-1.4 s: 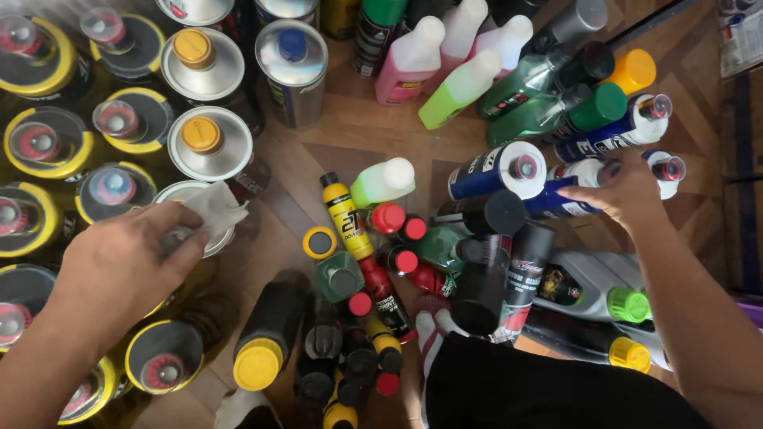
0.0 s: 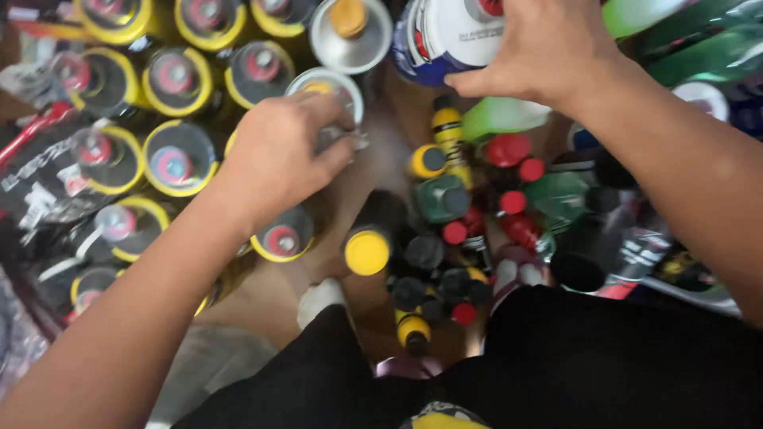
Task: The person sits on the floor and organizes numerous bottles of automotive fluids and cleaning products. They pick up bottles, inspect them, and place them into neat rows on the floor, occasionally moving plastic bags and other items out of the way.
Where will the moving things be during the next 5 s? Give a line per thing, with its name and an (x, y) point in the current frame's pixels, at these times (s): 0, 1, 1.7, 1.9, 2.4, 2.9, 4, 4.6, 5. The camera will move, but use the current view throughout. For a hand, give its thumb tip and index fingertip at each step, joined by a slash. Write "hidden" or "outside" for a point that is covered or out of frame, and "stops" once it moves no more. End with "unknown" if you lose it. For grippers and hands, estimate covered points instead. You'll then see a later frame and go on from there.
blue can with white top and red cap: (447, 36) outside stops
blue can with white top and red cap: outside outside outside outside outside outside (406, 84) (428, 58) (428, 58)
small white wiping cloth: (342, 138) (418, 105) (434, 125) (437, 106) (408, 107) (365, 144) hidden (436, 78) (479, 77)
left hand: (344, 146)/(343, 125) (416, 135)/(420, 113) (429, 141)/(434, 127) (421, 138)/(425, 121) (395, 125)/(397, 109) (366, 154)/(370, 144) (374, 131)/(375, 112) (418, 103)/(424, 96) (467, 110)/(474, 96)
right hand: (461, 76)/outside outside outside outside outside (729, 72)/outside (418, 144)/(391, 37) outside outside

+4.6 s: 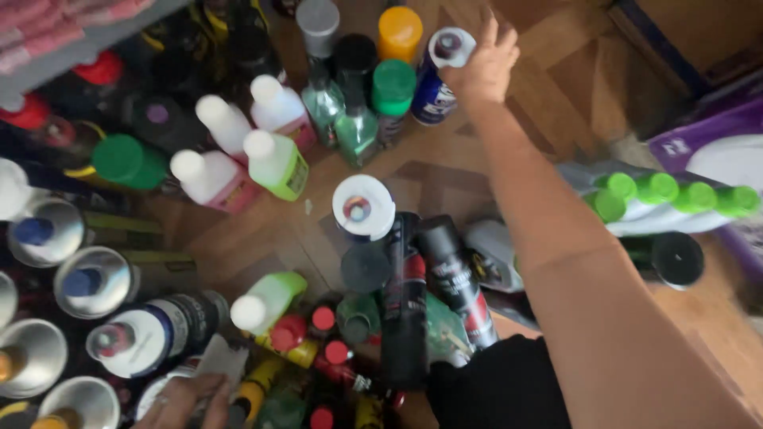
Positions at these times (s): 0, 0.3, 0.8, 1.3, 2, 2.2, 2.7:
blue can with white top and red cap: (440, 76) (455, 111) (397, 155) (248, 270) outside outside outside
small white wiping cloth: (222, 361) (244, 347) hidden hidden hidden outside outside
left hand: (221, 390)/(220, 385) (253, 376)/(249, 365) (173, 390)/(155, 390) outside outside outside outside
right hand: (452, 69)/(488, 7) (452, 116)/(480, 74) unknown

